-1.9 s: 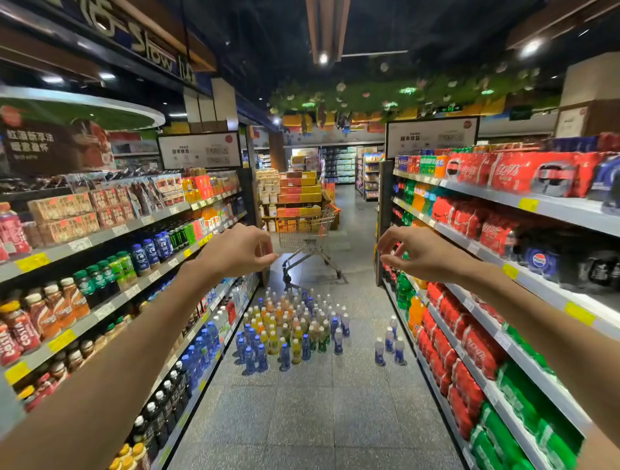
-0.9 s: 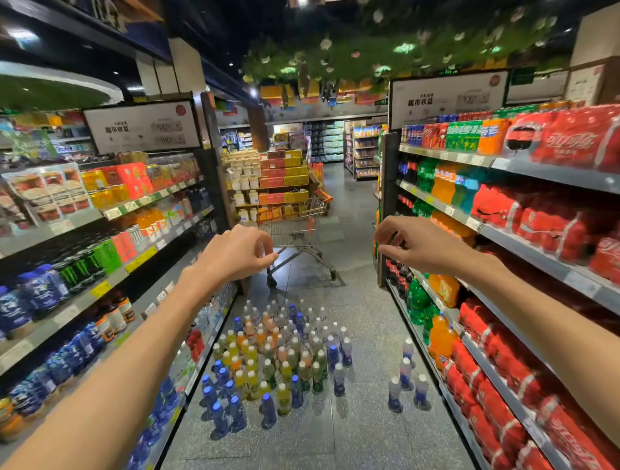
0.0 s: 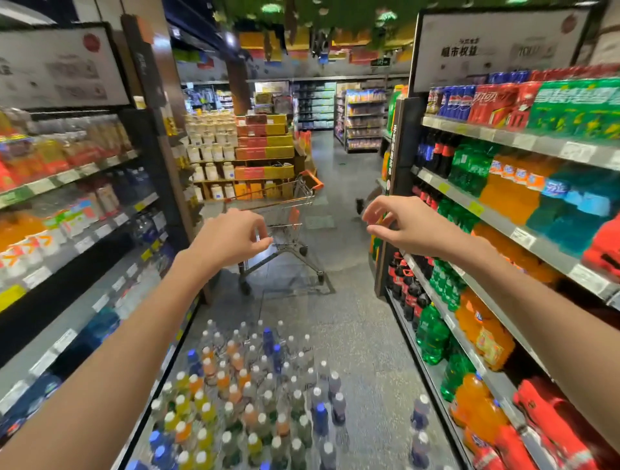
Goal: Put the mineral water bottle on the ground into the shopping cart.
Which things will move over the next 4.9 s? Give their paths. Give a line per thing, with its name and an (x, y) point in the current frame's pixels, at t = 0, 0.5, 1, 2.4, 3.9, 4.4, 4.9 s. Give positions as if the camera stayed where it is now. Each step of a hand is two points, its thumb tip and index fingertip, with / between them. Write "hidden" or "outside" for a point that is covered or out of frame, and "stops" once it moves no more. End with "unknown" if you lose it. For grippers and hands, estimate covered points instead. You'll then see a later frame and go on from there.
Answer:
clear water bottle with white cap: hidden hidden hidden (289, 249) (293, 334) (292, 330) (285, 274)
clear water bottle with white cap: hidden hidden hidden (284, 240) (284, 321) (283, 321) (280, 270)
left hand: (275, 237)/(264, 239) (303, 198)/(296, 199) (292, 197)/(288, 200) (282, 255)/(282, 255) (300, 332)/(286, 341) (294, 331)/(286, 336) (283, 273)/(275, 280)
right hand: (367, 229)/(366, 222) (353, 188)/(353, 184) (332, 182)/(330, 180) (283, 234)/(281, 234) (292, 317)/(277, 323) (288, 319)/(277, 323) (280, 267)/(268, 272)

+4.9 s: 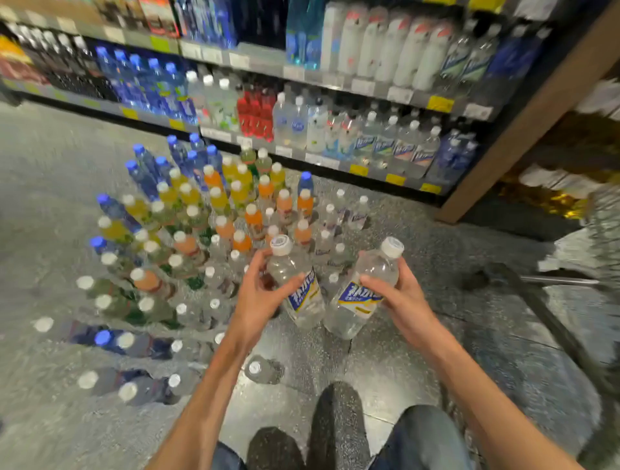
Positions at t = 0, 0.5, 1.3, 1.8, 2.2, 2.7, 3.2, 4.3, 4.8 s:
clear water bottle with white cap: (295, 284) hidden hidden hidden outside outside outside outside outside
clear water bottle with white cap: (362, 289) hidden hidden hidden outside outside outside outside outside

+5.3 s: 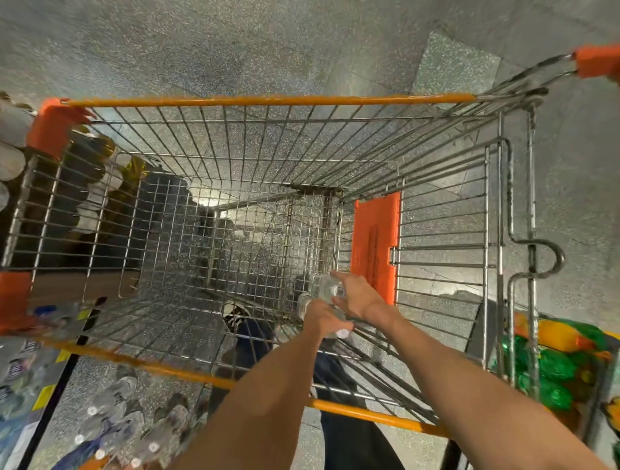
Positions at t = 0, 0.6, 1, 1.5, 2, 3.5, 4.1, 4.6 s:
clear water bottle with white cap: hidden hidden hidden hidden outside (192, 449) outside hidden
left hand: (345, 324)/(325, 310) (338, 320)/(322, 316) (194, 339)/(193, 343) outside outside outside outside unknown
right hand: (340, 301)/(331, 271) (333, 301)/(331, 267) (264, 306)/(262, 300) outside outside (202, 446)/(185, 456) outside unknown

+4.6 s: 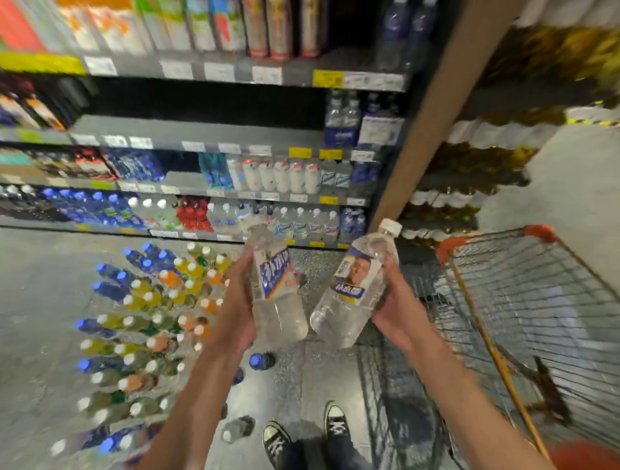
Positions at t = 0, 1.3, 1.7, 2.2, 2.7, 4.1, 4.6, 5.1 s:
clear water bottle with white cap: (273, 284) outside (618, 375) (567, 379) (568, 397) (563, 427) stops
clear water bottle with white cap: (355, 286) outside outside (560, 428) (547, 434) (555, 439) stops
left hand: (257, 254)/(289, 262) outside outside (575, 400)/(577, 371) (570, 416)/(577, 388) (562, 423)/(563, 416) (569, 402)/(567, 402) (459, 338)/(456, 340)
right hand: (375, 258)/(351, 256) outside outside (551, 431)/(567, 428) (547, 444)/(555, 430) (562, 433)/(576, 425) (605, 433)/(613, 435) (515, 359)/(519, 352)

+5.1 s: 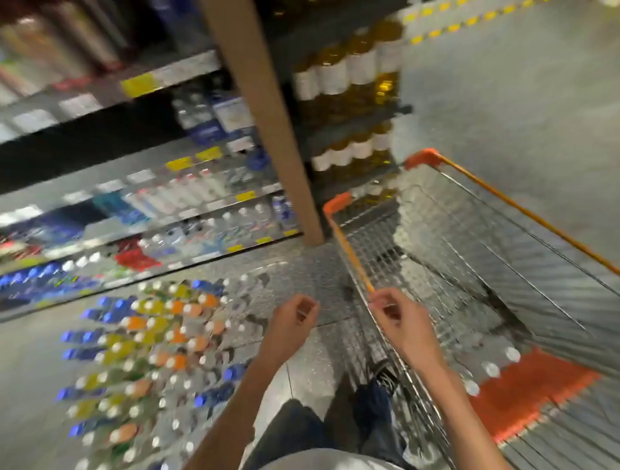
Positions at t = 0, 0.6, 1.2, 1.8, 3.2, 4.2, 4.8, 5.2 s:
clear water bottle with white cap: hidden (223, 330) (223, 330) (225, 324) (149, 293) (418, 264) (506, 277) (510, 290)
clear water bottle with white cap: hidden (242, 330) (242, 330) (238, 330) (189, 288) (567, 350) (616, 336) (540, 326)
left hand: (316, 308)/(316, 310) outside (158, 375)/(155, 374) (226, 335)/(219, 318) (157, 304)/(138, 282) (433, 292)/(429, 246) (516, 299)/(523, 262) (514, 305)/(525, 279)
right hand: (370, 309)/(370, 301) (177, 416)/(173, 410) (177, 338)/(176, 334) (240, 341)/(241, 322) (170, 298)/(199, 271) (534, 346)/(608, 332) (586, 326)/outside (522, 324)/(549, 314)

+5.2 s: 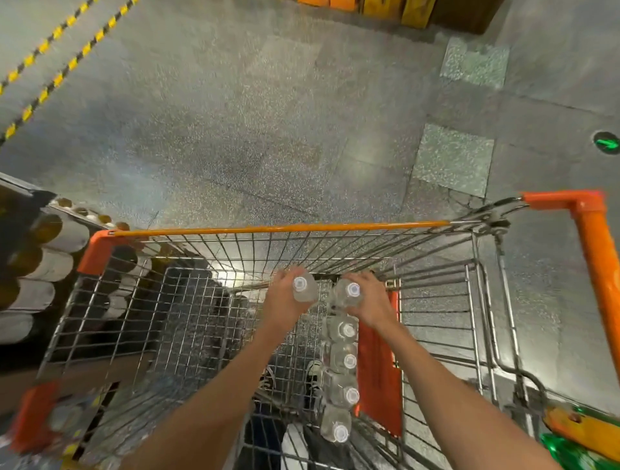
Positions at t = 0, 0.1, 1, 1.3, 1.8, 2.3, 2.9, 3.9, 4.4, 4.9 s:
clear water bottle with white cap: (304, 289) (308, 287) (324, 293) (324, 304) (320, 303) (320, 303) (320, 303) hidden hidden hidden
clear water bottle with white cap: (347, 294) (342, 297) (344, 301) (345, 302) (344, 302) (337, 311) (337, 311) hidden hidden hidden
left hand: (316, 305)/(304, 271) (317, 302)/(309, 269) (321, 302)/(320, 281) (324, 322)/(320, 290) (314, 329)/(304, 304) (152, 450)/(144, 452) outside outside outside outside
right hand: (334, 314)/(342, 279) (335, 314)/(337, 282) (348, 308)/(344, 293) (349, 309)/(344, 296) (344, 309)/(351, 293) (223, 402)/(223, 390) outside outside outside outside

